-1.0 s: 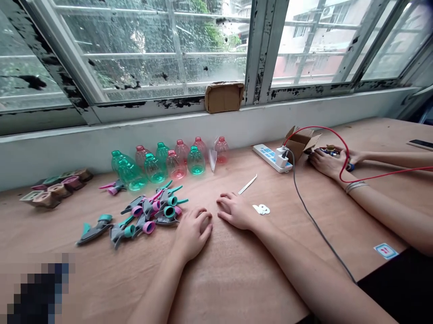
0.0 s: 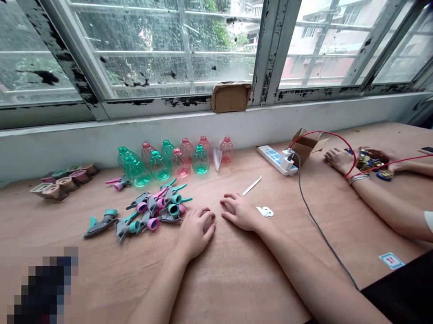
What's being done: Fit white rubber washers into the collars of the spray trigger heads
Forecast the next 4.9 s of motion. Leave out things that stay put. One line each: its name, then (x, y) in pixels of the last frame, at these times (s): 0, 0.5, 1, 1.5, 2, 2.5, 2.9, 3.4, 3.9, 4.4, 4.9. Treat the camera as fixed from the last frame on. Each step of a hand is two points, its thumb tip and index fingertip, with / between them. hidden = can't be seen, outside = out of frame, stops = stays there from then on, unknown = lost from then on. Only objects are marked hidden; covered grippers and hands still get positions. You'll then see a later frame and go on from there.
teal and grey spray trigger head: (171, 210) (171, 210) (176, 210) (182, 210) (188, 211) (221, 231) (218, 227) stops
white rubber washer: hidden hidden hidden (256, 212) (237, 205) (226, 207) (227, 207) (228, 210) (235, 206) (221, 210) (221, 216)
left hand: (214, 224)/(217, 218) (214, 224)/(217, 218) (189, 212)/(191, 203) (182, 210)/(185, 207) (190, 216)/(193, 209) (221, 232)/(221, 220) (216, 228)/(218, 215) (215, 229)/(219, 217) (214, 226)/(217, 213) (215, 226)/(217, 210) (216, 227)/(219, 214)
right hand: (222, 213)/(220, 202) (223, 213)/(220, 202) (234, 201)/(231, 199) (259, 220)/(256, 213) (235, 211)/(232, 204) (224, 209)/(228, 211) (229, 210)/(226, 205) (230, 210)/(229, 208) (229, 208)/(230, 209) (221, 213)/(210, 206) (223, 216)/(219, 216)

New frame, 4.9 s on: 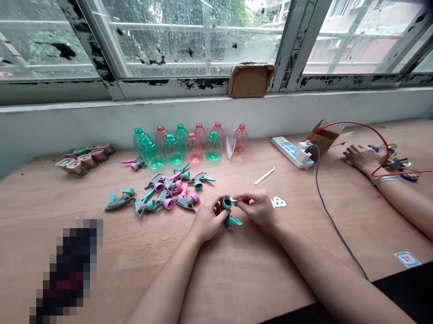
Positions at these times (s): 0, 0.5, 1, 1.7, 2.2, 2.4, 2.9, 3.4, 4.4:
left hand: (228, 211)/(232, 199) (228, 210)/(231, 196) (224, 204)/(225, 194) (226, 211)/(232, 200) (225, 209)/(231, 198) (225, 209)/(231, 197) (224, 208)/(231, 196) (225, 208)/(232, 194) (221, 211)/(221, 193)
right hand: (236, 202)/(232, 201) (235, 197)/(226, 193) (235, 198)/(233, 192) (229, 205)/(233, 204) (230, 205)/(230, 204) (231, 206)/(227, 205) (230, 206)/(227, 205) (231, 204)/(228, 206) (230, 208)/(224, 196)

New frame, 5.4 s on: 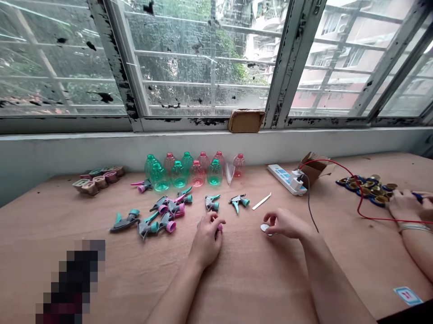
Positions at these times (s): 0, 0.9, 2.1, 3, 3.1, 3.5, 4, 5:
pink and grey spray trigger head: (220, 229) (231, 232) (227, 228) (224, 227) (223, 225) (223, 225) (226, 225) (231, 220)
white rubber washer: (265, 228) (248, 221) (228, 231) hidden hidden hidden hidden hidden
left hand: (219, 228)/(226, 223) (232, 240)/(236, 228) (229, 235)/(235, 224) (227, 235)/(231, 229) (226, 234)/(231, 227) (226, 233)/(230, 227) (228, 233)/(232, 226) (220, 226)/(221, 216)
right hand: (267, 231)/(266, 226) (244, 225)/(247, 227) (227, 230)/(230, 233) (229, 230)/(226, 232) (229, 229)/(226, 232) (229, 229)/(226, 231) (230, 229)/(227, 232) (236, 229)/(233, 219)

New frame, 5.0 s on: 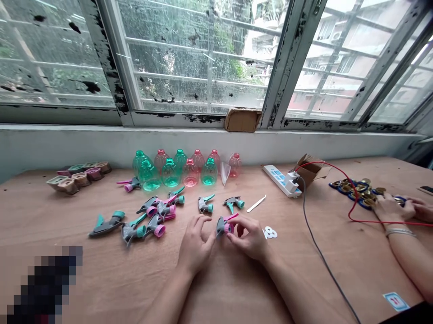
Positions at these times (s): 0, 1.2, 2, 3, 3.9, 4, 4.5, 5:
pink and grey spray trigger head: (226, 226) (237, 200) stops
teal and grey spray trigger head: (205, 205) (205, 205) (211, 216) (211, 217) (209, 215) (209, 214) (212, 214) (225, 228)
white rubber washer: hidden (258, 231) (256, 232) (255, 235) (245, 224) (245, 224) (245, 214) (230, 231)
left hand: (213, 231)/(215, 220) (212, 228)/(209, 214) (210, 228)/(216, 215) (213, 226)/(214, 216) (211, 225)/(213, 216) (211, 225)/(212, 215) (214, 223)/(212, 214) (225, 237)/(228, 226)
right hand: (230, 234)/(227, 223) (253, 217)/(257, 222) (261, 233)/(259, 233) (260, 236)/(257, 234) (248, 222)/(238, 205) (247, 223)/(237, 205) (244, 217)/(242, 214) (231, 232)/(230, 226)

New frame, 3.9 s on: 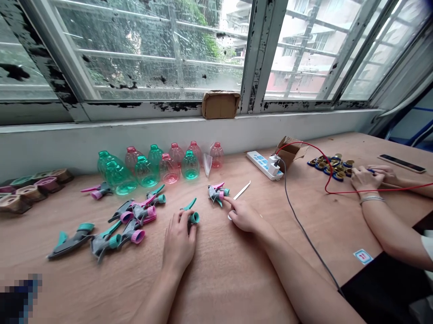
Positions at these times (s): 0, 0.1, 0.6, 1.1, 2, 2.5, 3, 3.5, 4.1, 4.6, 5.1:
teal and grey spray trigger head: (190, 214) (190, 213) (191, 214) (207, 225) (202, 225) (202, 229) (202, 226) (199, 205) (209, 197) stops
pink and grey spray trigger head: (132, 233) (132, 233) (132, 233) (132, 233) (132, 233) (132, 233) (132, 233) (132, 233) (132, 233) (132, 233) (141, 221)
white rubber washer: (230, 215) (230, 215) (229, 207) (212, 227) (208, 228) (208, 227) (207, 227) (201, 208) (209, 199) stops
left hand: (193, 224)/(195, 214) (193, 223)/(194, 213) (195, 222)/(193, 213) (208, 234)/(211, 222) (207, 235)/(209, 223) (205, 236)/(211, 226) (204, 236)/(208, 219) (199, 230)/(197, 211) (202, 231)/(204, 218) (199, 227)/(199, 217) (154, 220)/(157, 206)
right hand: (233, 213)/(222, 197) (232, 214)/(221, 198) (228, 210)/(226, 206) (213, 229)/(212, 222) (210, 230)/(207, 230) (211, 232)/(206, 233) (209, 237)/(203, 221) (200, 212)/(197, 204) (225, 202)/(226, 200) (229, 225)/(226, 220) (231, 219)/(229, 217)

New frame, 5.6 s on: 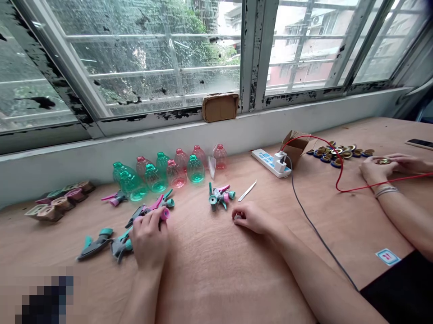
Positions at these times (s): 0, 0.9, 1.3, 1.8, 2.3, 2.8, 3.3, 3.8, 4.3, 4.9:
pink and grey spray trigger head: (160, 213) (211, 233) (212, 232) (213, 236) (213, 234) (211, 233) (211, 233) (206, 229) (204, 200) (207, 199)
white rubber washer: (237, 217) (216, 235) (215, 236) (217, 239) (215, 238) (214, 238) (213, 236) (209, 232) (206, 202) (206, 200)
left hand: (165, 219)/(166, 209) (217, 240)/(220, 232) (218, 241)/(222, 231) (217, 241)/(223, 231) (217, 242)/(223, 232) (216, 241)/(221, 231) (216, 239)/(220, 230) (209, 235)/(210, 222) (205, 208)/(209, 194) (172, 205)/(173, 191)
right hand: (236, 222)/(233, 220) (213, 243)/(224, 236) (218, 236)/(216, 235) (222, 238)/(215, 237) (219, 240)/(214, 238) (216, 238)/(214, 238) (214, 237)/(213, 235) (215, 233)/(210, 231) (221, 230)/(220, 232) (221, 232)/(220, 234)

